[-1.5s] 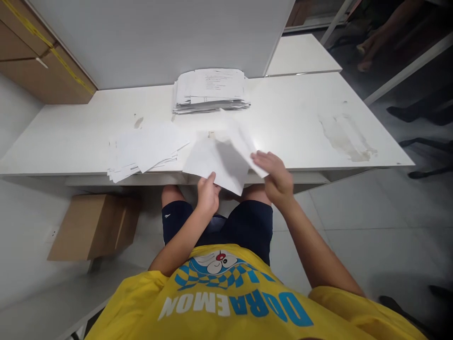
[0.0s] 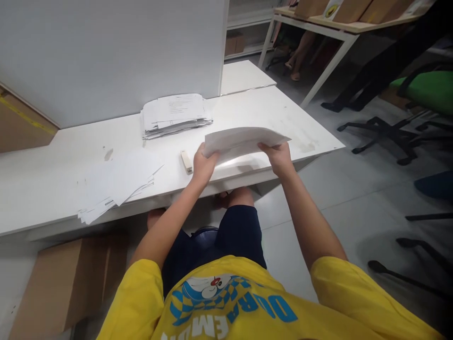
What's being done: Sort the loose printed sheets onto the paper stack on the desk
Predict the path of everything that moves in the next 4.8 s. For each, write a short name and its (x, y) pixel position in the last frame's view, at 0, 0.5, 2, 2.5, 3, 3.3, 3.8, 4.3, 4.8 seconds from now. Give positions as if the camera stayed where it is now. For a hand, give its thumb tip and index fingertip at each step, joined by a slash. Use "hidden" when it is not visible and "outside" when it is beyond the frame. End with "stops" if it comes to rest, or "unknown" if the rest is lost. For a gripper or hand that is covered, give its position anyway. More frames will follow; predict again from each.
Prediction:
white printed sheets with oval stamp: (246, 142) (234, 151) (219, 189) (221, 184) (215, 183) (222, 183) (218, 183) (216, 179) (215, 165)
left hand: (220, 154)/(214, 147) (210, 151)/(200, 145) (190, 166)/(187, 157) (197, 177)/(197, 159) (196, 180)/(195, 161) (196, 178)/(195, 160) (191, 178)/(196, 163) (194, 177)/(195, 161) (199, 180)/(195, 161)
right hand: (255, 147)/(257, 141) (255, 147)/(257, 141) (246, 187)/(245, 182) (248, 181)/(249, 177) (242, 179)/(244, 174) (249, 177)/(249, 173) (246, 179)/(246, 174) (244, 178)/(245, 171) (247, 158)/(246, 151)

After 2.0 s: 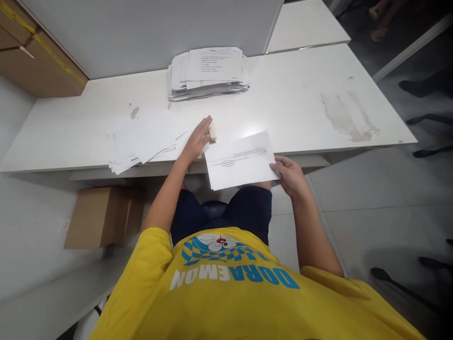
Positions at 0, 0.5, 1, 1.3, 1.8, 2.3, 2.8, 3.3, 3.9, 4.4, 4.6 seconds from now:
white printed sheets with oval stamp: (241, 161) (244, 156) (238, 154) (244, 155) (241, 154) (240, 150) (243, 135) (239, 52) (210, 73) (209, 67) (209, 67)
left hand: (214, 131)/(211, 121) (218, 145)/(221, 125) (217, 148)/(219, 127) (217, 146)/(219, 126) (211, 146)/(219, 130) (214, 145)/(219, 128) (219, 149)/(219, 127) (219, 150)/(217, 126) (220, 151)/(220, 129) (169, 141)/(149, 131) (177, 156)/(153, 141)
right hand: (268, 164)/(269, 159) (272, 158)/(275, 154) (267, 154)/(269, 150) (274, 154)/(275, 150) (271, 156)/(272, 150) (269, 154)/(272, 147) (280, 131)/(281, 123) (252, 55)/(260, 40) (236, 87)/(240, 76) (256, 148)/(260, 132) (258, 149)/(263, 133)

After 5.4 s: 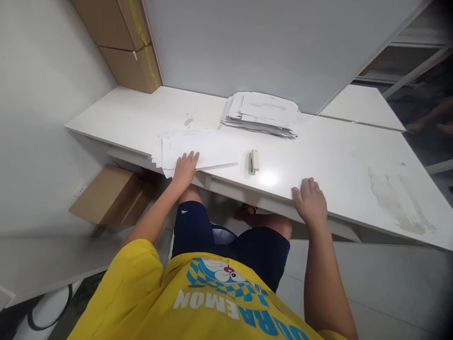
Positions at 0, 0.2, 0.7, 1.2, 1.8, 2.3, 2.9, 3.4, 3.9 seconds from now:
white sheets with dense printed text: (202, 150) (204, 149) (197, 110) (263, 145) (286, 163) (337, 163) (315, 165) (319, 174) (324, 175)
left hand: (192, 166)/(197, 154) (190, 165)/(196, 156) (184, 137)/(183, 133) (232, 157)/(229, 154) (268, 137)/(265, 117) (320, 162)/(321, 143) (297, 162)/(298, 162) (284, 171)/(297, 167) (282, 174)/(292, 168)
right hand: (294, 188)/(303, 178) (295, 188)/(303, 179) (283, 182)/(290, 170) (277, 172)/(271, 171) (332, 170)/(320, 171) (383, 158)/(371, 145) (346, 166)/(358, 155) (348, 179)/(349, 177) (347, 186)/(349, 184)

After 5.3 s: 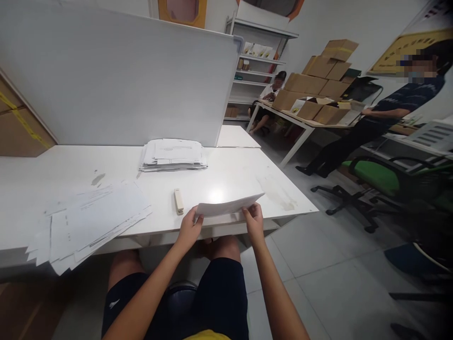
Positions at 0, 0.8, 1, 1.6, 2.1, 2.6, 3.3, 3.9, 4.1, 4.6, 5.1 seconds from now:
white sheets with dense printed text: (228, 206) (226, 203) (228, 207) (228, 215) (200, 239) (210, 222) (209, 223) (211, 219) (212, 219) (236, 181) (183, 156)
left hand: (202, 214)/(204, 205) (201, 213)/(200, 205) (199, 213)/(199, 208) (198, 222)/(198, 216) (170, 232)/(162, 218) (183, 212)/(184, 197) (184, 211)/(184, 197) (186, 212)/(187, 198) (187, 212)/(188, 200) (187, 214)/(187, 202) (184, 216)/(186, 205)
right hand: (244, 207)/(247, 204) (250, 209)/(251, 209) (252, 210)/(253, 211) (251, 215)/(251, 215) (224, 229)/(222, 230) (230, 208)/(229, 208) (229, 210)/(230, 210) (231, 212)/(232, 212) (231, 211)/(232, 211) (250, 189)/(253, 188) (198, 154)/(199, 154)

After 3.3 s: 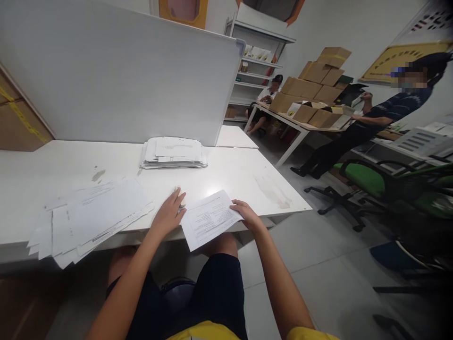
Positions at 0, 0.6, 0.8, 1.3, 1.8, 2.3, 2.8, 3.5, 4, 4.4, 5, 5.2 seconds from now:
white sheets with dense printed text: (210, 219) (212, 216) (213, 216) (237, 179) (185, 154) stops
mostly blank white sheets: hidden hidden hidden (115, 209) (115, 209) (117, 214) (138, 214) (144, 204) (131, 215) (127, 232) (127, 265) (139, 246)
left hand: (185, 208)/(185, 194) (187, 209)/(188, 196) (188, 209)/(188, 197) (188, 211)/(188, 199) (185, 213)/(187, 202) (189, 217)/(190, 201) (180, 268)/(183, 251) (103, 235)/(86, 229) (107, 236)/(101, 228) (109, 245)/(106, 238) (84, 283)/(93, 274) (94, 275)/(98, 265)
right hand: (229, 207)/(230, 207) (231, 209)/(232, 209) (230, 209)/(231, 208) (250, 187)/(251, 186) (198, 153)/(199, 153) (130, 228)/(130, 204) (142, 229)/(147, 220) (154, 215)/(156, 218) (146, 231)/(144, 232) (145, 263)/(130, 253) (161, 254)/(148, 254) (169, 241)/(167, 241)

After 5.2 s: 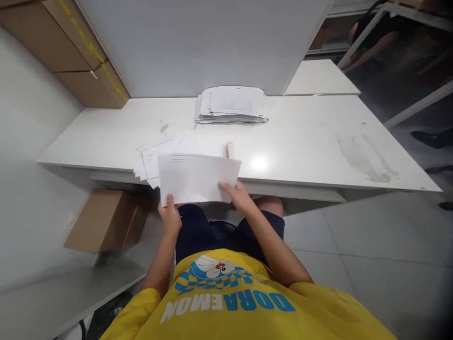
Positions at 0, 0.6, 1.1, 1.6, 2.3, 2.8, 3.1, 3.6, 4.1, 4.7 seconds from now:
mostly blank white sheets: (198, 178) (244, 156) (252, 147) (257, 164) (246, 182) (253, 179) (262, 175) (262, 172) (288, 157) (247, 97)
left hand: (169, 192)/(170, 188) (218, 155)/(213, 148) (215, 156)/(211, 152) (223, 158)/(218, 155) (218, 167)/(213, 179) (221, 167)/(219, 176) (227, 166)/(230, 158) (232, 168)/(244, 155) (236, 161)/(247, 148) (235, 158)/(242, 149)
right hand: (221, 180)/(217, 181) (265, 159)/(262, 157) (275, 154)/(271, 149) (280, 166)/(280, 166) (269, 185)/(269, 180) (278, 183)/(277, 177) (286, 181)/(286, 173) (283, 174)/(284, 168) (313, 168)/(315, 160) (265, 103)/(266, 97)

